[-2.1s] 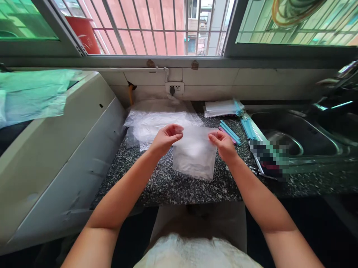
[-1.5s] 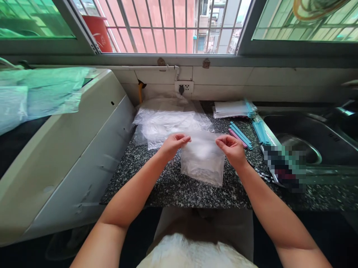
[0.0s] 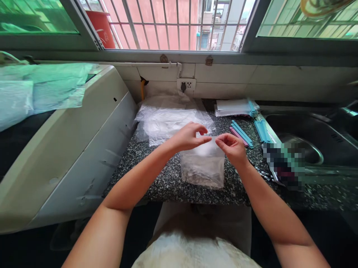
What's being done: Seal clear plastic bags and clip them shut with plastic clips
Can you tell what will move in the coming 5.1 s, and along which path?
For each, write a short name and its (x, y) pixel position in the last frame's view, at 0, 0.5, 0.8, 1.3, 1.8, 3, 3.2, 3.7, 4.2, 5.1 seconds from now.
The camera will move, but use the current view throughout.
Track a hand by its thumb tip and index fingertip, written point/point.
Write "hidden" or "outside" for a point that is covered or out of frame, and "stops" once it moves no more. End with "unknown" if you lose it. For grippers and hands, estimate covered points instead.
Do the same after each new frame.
clear plastic bag: (202, 162) (199, 155) (199, 155) (194, 149) (187, 142) (198, 148) (202, 150) (203, 151) (211, 156) (213, 158)
left hand: (208, 138)/(206, 136) (207, 133)/(205, 136) (213, 135)/(209, 134) (205, 125)/(203, 128) (193, 115)/(191, 119) (213, 130)/(210, 135) (220, 134)/(216, 138) (206, 133)/(204, 137) stops
right hand: (214, 140)/(216, 142) (213, 141)/(215, 143) (212, 142)/(213, 145) (208, 145)/(210, 148) (206, 148)/(205, 151) (215, 143)/(214, 141) (219, 141)/(218, 143) (220, 142)/(218, 139) (228, 136)/(227, 140) (225, 135)/(227, 138)

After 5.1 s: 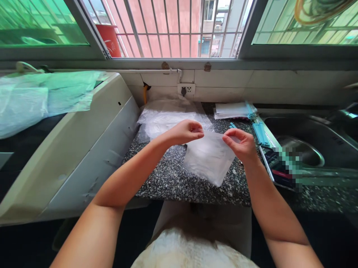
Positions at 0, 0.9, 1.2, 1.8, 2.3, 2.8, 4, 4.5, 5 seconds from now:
clear plastic bag: (209, 157) (209, 160) (208, 162) (208, 156) (208, 154) (208, 148) (198, 161) (194, 172) (195, 173)
left hand: (203, 136)/(201, 139) (204, 142)/(199, 145) (205, 148)/(196, 150) (196, 166)/(193, 164) (195, 171)/(192, 170) (200, 171)/(198, 167) (200, 133)/(195, 135) (200, 141)/(195, 144) (202, 140)/(197, 145)
right hand: (221, 136)/(223, 138) (213, 136)/(214, 138) (206, 136)/(208, 138) (207, 131)/(209, 135) (209, 129)/(211, 133) (208, 126)/(209, 130) (201, 135)/(203, 139) (200, 145)/(203, 148) (201, 145)/(203, 149)

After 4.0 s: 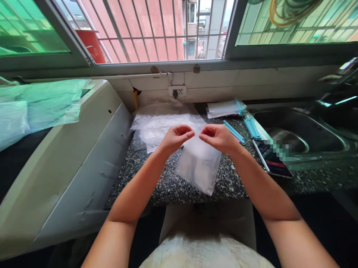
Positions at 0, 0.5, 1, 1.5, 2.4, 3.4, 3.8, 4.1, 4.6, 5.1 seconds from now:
clear plastic bag: (199, 162) (196, 173) (196, 173) (194, 170) (193, 168) (192, 168) (191, 169) (191, 166) (190, 168) (188, 165)
left hand: (198, 134)/(193, 136) (198, 142)/(193, 145) (200, 140)/(195, 145) (196, 140)/(192, 144) (196, 139)/(190, 143) (194, 140)/(192, 141) (195, 145)/(193, 147) (191, 142)/(190, 145) (195, 145)/(193, 147) (191, 142)/(189, 144)
right hand: (199, 136)/(201, 139) (199, 145)/(201, 148) (199, 145)/(202, 149) (199, 146)/(201, 148) (199, 146)/(201, 148) (200, 145)/(201, 148) (198, 147)/(199, 150) (199, 145)/(201, 147) (198, 147)/(200, 150) (201, 142)/(203, 145)

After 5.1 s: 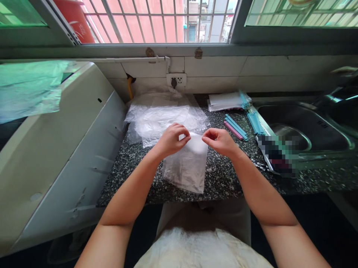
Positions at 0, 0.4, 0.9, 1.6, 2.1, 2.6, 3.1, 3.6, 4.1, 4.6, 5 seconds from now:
clear plastic bag: (187, 162) (186, 161) (187, 160) (191, 154) (197, 147) (197, 150) (198, 152) (195, 156) (193, 157) (194, 153) (195, 159)
left hand: (190, 137)/(188, 140) (188, 135)/(187, 138) (188, 136)/(186, 138) (184, 134)/(184, 137) (182, 130)/(180, 134) (191, 130)/(186, 134) (194, 132)/(192, 134) (193, 131)/(191, 133) (195, 130)/(190, 135) (193, 135)/(190, 136) (194, 138)/(191, 140)
right hand: (202, 138)/(203, 141) (203, 137)/(205, 139) (202, 137)/(205, 140) (202, 132)/(205, 135) (209, 124)/(213, 127) (206, 129)/(210, 135) (200, 136)/(202, 143) (194, 140)/(196, 144) (191, 141)/(193, 144) (205, 128)/(205, 131) (202, 137)/(202, 137)

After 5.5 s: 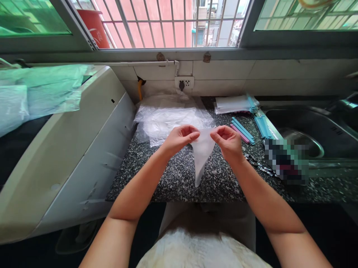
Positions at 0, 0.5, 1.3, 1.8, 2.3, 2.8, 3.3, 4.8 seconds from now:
clear plastic bag: (202, 151) (198, 148) (197, 151) (196, 156) (185, 142) (186, 140) (184, 139) (182, 143)
left hand: (203, 134)/(199, 135) (198, 132)/(193, 132) (198, 136)/(194, 136) (200, 136)/(197, 134) (179, 120)/(174, 122) (184, 122)/(178, 126) (181, 121)/(175, 125) (180, 122)/(175, 126)
right hand: (210, 133)/(214, 135) (208, 139)/(202, 134) (202, 138)/(202, 139) (200, 140)/(200, 145) (202, 133)/(202, 137) (196, 142)/(198, 138) (200, 141)/(199, 138) (193, 150)/(195, 154)

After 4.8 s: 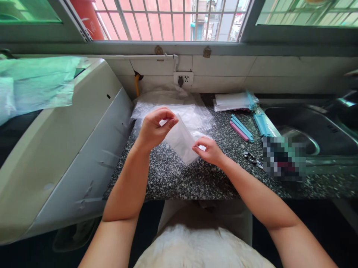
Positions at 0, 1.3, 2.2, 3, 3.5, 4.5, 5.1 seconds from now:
clear plastic bag: (182, 140) (176, 133) (189, 147) (198, 147) (206, 140) (217, 135) (201, 151)
left hand: (180, 119)/(174, 123) (172, 113)/(166, 116) (193, 129)/(189, 133) (206, 137)/(193, 141) (208, 145)/(200, 147) (208, 155)/(203, 157) (203, 133)/(200, 137)
right hand: (192, 147)/(194, 151) (196, 148)/(194, 145) (192, 141)/(195, 145) (206, 132)/(209, 135) (220, 122)/(221, 127) (234, 116)/(234, 122) (210, 129)/(213, 134)

